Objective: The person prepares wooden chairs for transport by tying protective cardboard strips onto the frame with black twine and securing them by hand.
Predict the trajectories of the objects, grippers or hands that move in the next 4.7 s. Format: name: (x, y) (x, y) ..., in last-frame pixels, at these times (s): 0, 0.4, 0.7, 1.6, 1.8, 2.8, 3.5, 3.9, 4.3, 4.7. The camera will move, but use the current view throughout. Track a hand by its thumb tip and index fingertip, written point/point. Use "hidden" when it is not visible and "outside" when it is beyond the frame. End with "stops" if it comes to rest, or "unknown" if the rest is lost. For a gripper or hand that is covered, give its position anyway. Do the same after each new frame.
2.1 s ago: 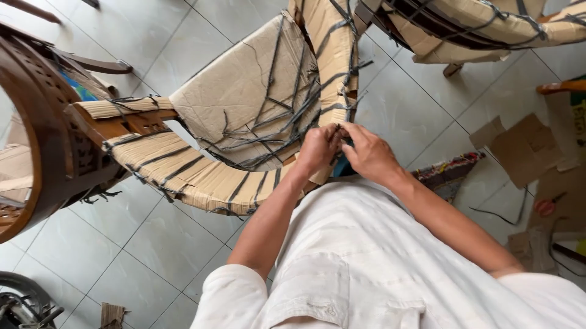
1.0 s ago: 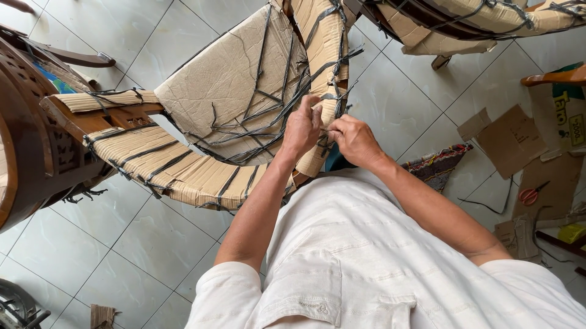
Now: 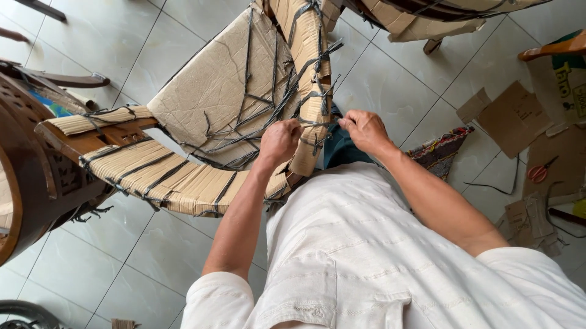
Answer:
black twine piece: (320, 124) (334, 129) (325, 126) (324, 123) (322, 121) (317, 118) (317, 116) (320, 119) stops
left hand: (300, 134)/(299, 135) (322, 118)/(325, 121) (328, 130)/(329, 123) (324, 122)/(325, 121) (323, 116)/(324, 120) (314, 107)/(320, 119) (318, 125)/(311, 101) (318, 130)/(317, 116) (317, 129)/(316, 127) (319, 131)/(315, 130)
right hand: (342, 120)/(343, 127) (363, 135)/(363, 142) (326, 124)/(332, 132) (326, 117)/(327, 124) (329, 120)/(328, 122) (321, 121)/(320, 119) (322, 119)/(319, 117) (324, 123)/(327, 126) (325, 123)/(324, 128) (323, 123)/(322, 124)

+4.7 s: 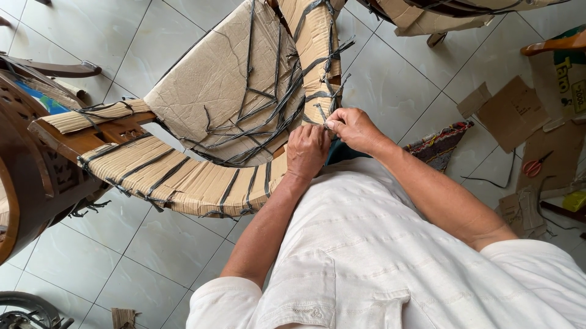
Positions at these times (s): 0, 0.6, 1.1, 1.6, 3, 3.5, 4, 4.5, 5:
black twine piece: (325, 122) (326, 125) (316, 88) stops
black twine piece: hidden hidden hidden hidden (262, 125) (219, 127) (319, 130) (334, 162) (396, 90)
left hand: (325, 132)/(322, 131) (315, 138)/(312, 136) (223, 179)/(207, 174) (203, 189)/(166, 205) (199, 201)/(181, 213) (199, 189)/(180, 197) (199, 198)/(171, 214) (313, 146)/(333, 137) (301, 77)/(322, 82)
right hand: (329, 123)/(328, 124) (342, 115)/(347, 119) (367, 157)/(369, 155) (360, 154)/(359, 150) (275, 129)/(265, 125) (235, 132)/(220, 129) (335, 137)/(322, 119) (355, 185)/(341, 175) (462, 84)/(450, 92)

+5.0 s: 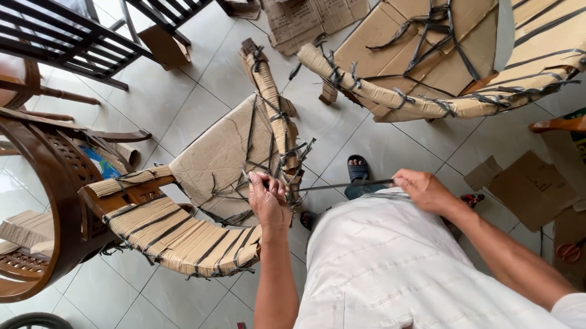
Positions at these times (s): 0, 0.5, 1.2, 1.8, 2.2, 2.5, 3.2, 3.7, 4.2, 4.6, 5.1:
black twine piece: (334, 186) (353, 167) (311, 187) (310, 183) (349, 137) (333, 122) (302, 125) (285, 127) (271, 117) (271, 102) (262, 87)
left hand: (250, 175)/(266, 179) (343, 159)/(350, 146) (281, 179)/(292, 203) (282, 190)/(290, 197) (264, 187)/(271, 192) (255, 179)/(260, 182) (262, 148)/(267, 151) (282, 118)/(284, 121) (245, 116)/(253, 116) (232, 102)/(242, 102) (232, 66)/(245, 69)
right hand: (400, 181)/(393, 186) (358, 182)/(350, 153) (334, 180)/(338, 184) (333, 170)/(337, 177) (366, 137)/(365, 140) (343, 123)/(343, 124) (313, 112)/(315, 119) (308, 127)/(311, 133) (300, 112)/(300, 119) (295, 89)/(292, 94) (280, 78)/(269, 77)

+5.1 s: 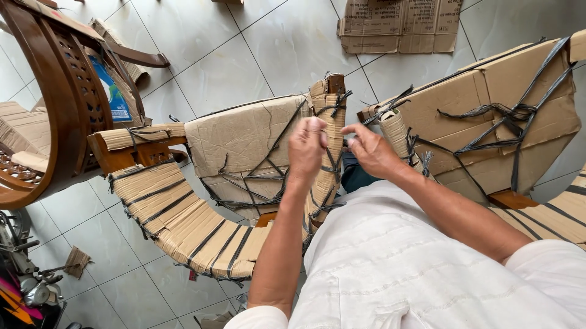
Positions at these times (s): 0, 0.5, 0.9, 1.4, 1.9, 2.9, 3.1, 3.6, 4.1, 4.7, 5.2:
black twine piece: (331, 146) (342, 140) (346, 137) (346, 141) (342, 141) (333, 139) (335, 140) (332, 139) (334, 140) stops
left hand: (315, 118)/(326, 126) (324, 134)/(330, 120) (341, 137)/(343, 139) (346, 139)/(353, 136) (348, 142)/(348, 154) (332, 133)/(335, 150) (334, 131)/(335, 149) (326, 126)/(331, 139) (328, 126)/(329, 132) (342, 151)/(335, 149) (321, 151)/(323, 161)
right hand: (352, 141)/(341, 132) (343, 137)/(338, 144) (354, 135)/(345, 129) (354, 148)/(349, 147) (348, 135)/(341, 128) (340, 151)/(328, 126) (339, 146)/(333, 127) (336, 146)/(333, 142) (341, 147)/(336, 149) (340, 139)/(337, 144) (358, 134)/(360, 138)

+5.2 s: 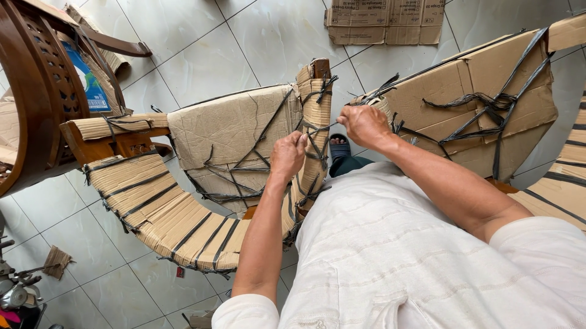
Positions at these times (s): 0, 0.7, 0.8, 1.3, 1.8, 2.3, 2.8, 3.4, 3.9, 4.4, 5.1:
black twine piece: (320, 130) (340, 128) (335, 130) (320, 118) (311, 118) (314, 115) (314, 117) (318, 115) (317, 114) (315, 121) (316, 121)
left hand: (304, 138)/(305, 148) (331, 126)/(329, 122) (331, 129)/(331, 123) (329, 124)/(331, 122) (324, 118)/(325, 120) (323, 120)/(324, 119) (317, 120)/(320, 116) (319, 126)/(310, 115) (320, 127)/(311, 114) (318, 129)/(309, 114) (314, 129)/(307, 117)
right hand: (341, 120)/(342, 124) (358, 128)/(359, 135) (346, 129)/(346, 136) (325, 114)/(322, 108) (324, 116)/(324, 120) (327, 115)/(327, 119) (323, 123)/(324, 123) (324, 117)/(325, 120) (325, 117)/(323, 116) (324, 125)/(320, 122) (320, 125)/(321, 129)

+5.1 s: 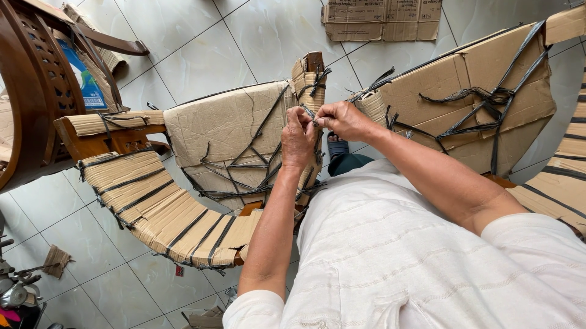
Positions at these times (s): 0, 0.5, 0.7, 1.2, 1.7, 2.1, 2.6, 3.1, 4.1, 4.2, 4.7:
black twine piece: (311, 116) (313, 118) (314, 118) (312, 117) (312, 117) (312, 118) (312, 119) (311, 121) (298, 125) stops
left hand: (310, 125)/(303, 113) (317, 126)/(315, 121) (317, 125)/(314, 122) (313, 123)/(313, 123) (311, 125)/(311, 125) (312, 129)/(311, 127) (313, 126)/(310, 127) (309, 129)/(309, 130) (293, 207)/(289, 206) (293, 203)/(289, 202) (286, 225)/(274, 218)
right hand: (316, 121)/(316, 124) (317, 122)/(316, 125) (318, 121)/(317, 125) (318, 121)/(318, 124) (317, 120)/(316, 123) (317, 120)/(317, 125) (315, 121)/(315, 125) (317, 114)/(319, 119) (304, 149)/(293, 132) (302, 173)/(284, 158) (294, 204)/(291, 178)

